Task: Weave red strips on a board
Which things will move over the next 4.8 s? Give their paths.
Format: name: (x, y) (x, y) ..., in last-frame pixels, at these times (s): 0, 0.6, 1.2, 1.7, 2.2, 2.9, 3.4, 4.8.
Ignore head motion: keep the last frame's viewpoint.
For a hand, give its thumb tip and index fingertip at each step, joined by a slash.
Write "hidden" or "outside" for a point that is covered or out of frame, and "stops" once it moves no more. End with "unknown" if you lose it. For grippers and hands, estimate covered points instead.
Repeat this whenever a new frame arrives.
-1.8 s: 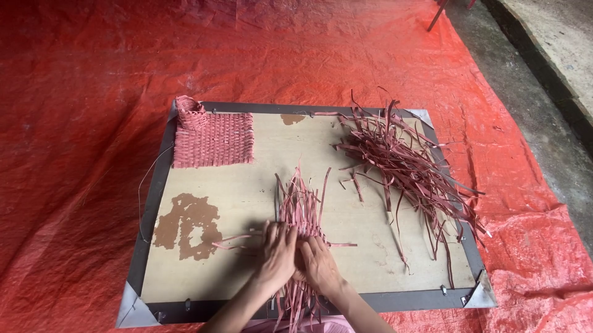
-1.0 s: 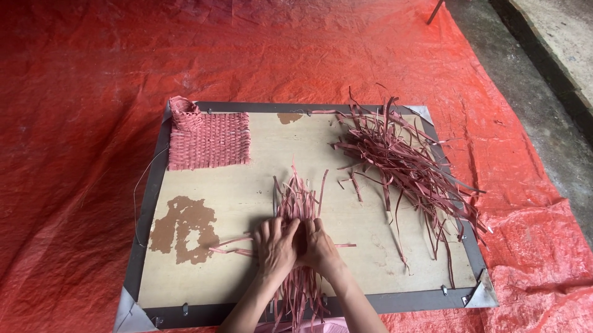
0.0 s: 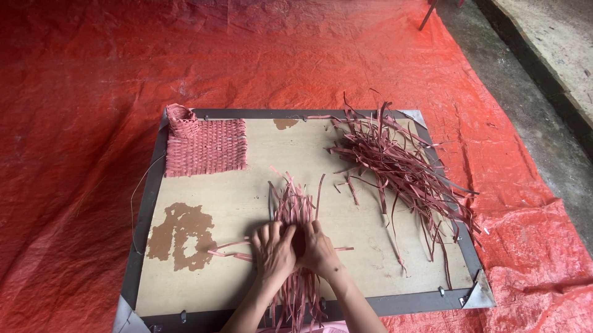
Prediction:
left hand: (285, 242)/(292, 227) (303, 241)/(293, 230) (293, 249)/(292, 228) (297, 250)/(288, 228) (297, 250)/(287, 230) (294, 246)/(283, 228) (294, 242)/(285, 229) (306, 246)/(306, 229)
right hand: (297, 261)/(303, 227) (312, 259)/(311, 230) (303, 266)/(298, 227) (305, 266)/(295, 219) (304, 266)/(296, 223) (304, 266)/(295, 222) (305, 265)/(300, 227) (316, 220)/(316, 219)

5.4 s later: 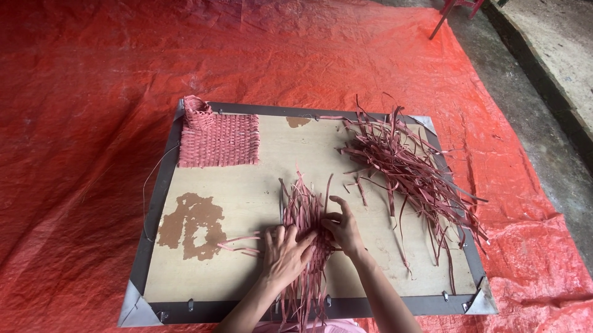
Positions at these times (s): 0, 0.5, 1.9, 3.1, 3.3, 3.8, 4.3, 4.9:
right hand: (324, 222)/(330, 201) (326, 218)/(328, 221) (316, 218)/(326, 224) (329, 223)/(331, 220) (322, 223)/(321, 222) (319, 227)/(314, 223) (327, 226)/(322, 230) (322, 230)/(314, 226)

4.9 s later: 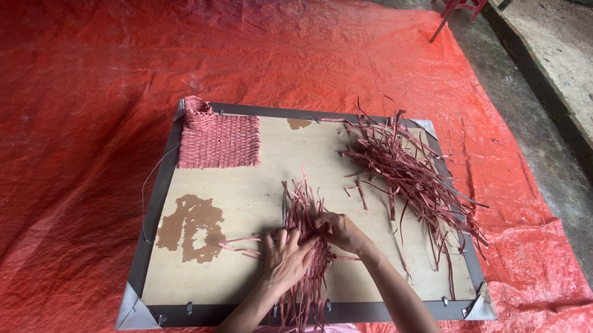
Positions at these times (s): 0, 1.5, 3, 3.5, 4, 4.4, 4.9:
right hand: (322, 230)/(315, 227) (302, 248)/(324, 239) (314, 215)/(317, 218) (322, 229)/(321, 223) (325, 222)/(320, 219) (321, 224)/(319, 221) (319, 223)/(312, 206)

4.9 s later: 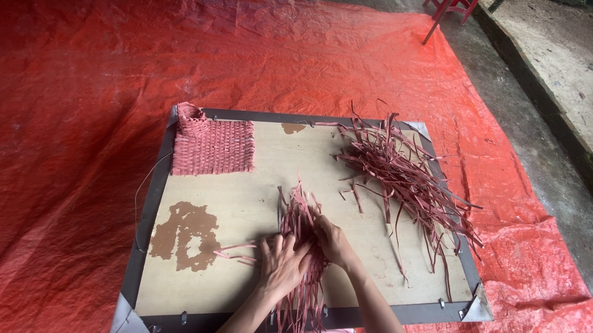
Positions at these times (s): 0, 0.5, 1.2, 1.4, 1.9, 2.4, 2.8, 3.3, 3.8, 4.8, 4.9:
right hand: (317, 228)/(310, 211) (322, 229)/(321, 234) (322, 231)/(321, 234) (318, 227)/(319, 232) (321, 222)/(312, 224) (319, 222)/(318, 230) (318, 226)/(320, 229) (321, 235)/(313, 235) (313, 237)/(302, 224) (309, 252)/(304, 235) (312, 246)/(307, 229)

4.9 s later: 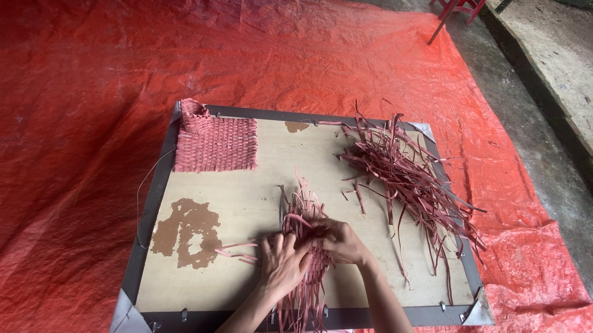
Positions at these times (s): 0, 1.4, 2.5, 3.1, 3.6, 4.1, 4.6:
left hand: (310, 254)/(314, 236) (311, 255)/(302, 245) (310, 255)/(302, 241) (309, 255)/(304, 235) stops
right hand: (315, 244)/(309, 227) (316, 227)/(314, 229) (314, 216)/(311, 198) (318, 218)/(311, 212) (328, 231)/(319, 236) (322, 240)/(312, 242) (316, 222)/(310, 215)

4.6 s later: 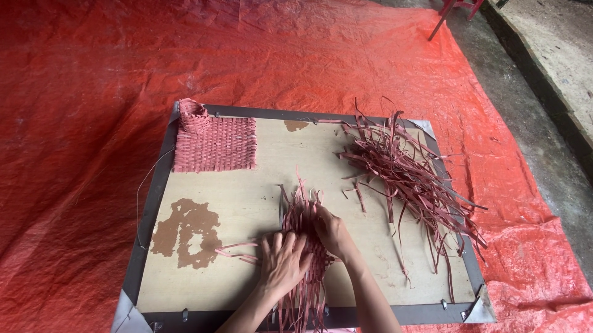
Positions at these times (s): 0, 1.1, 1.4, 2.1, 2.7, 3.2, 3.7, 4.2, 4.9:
right hand: (318, 220)/(312, 213) (312, 229)/(305, 229) (309, 218)/(301, 219) (316, 219)/(315, 221) (326, 223)/(320, 205) (308, 229)/(303, 228) (309, 218)/(308, 220) (320, 222)/(311, 221) (317, 219)/(322, 224)

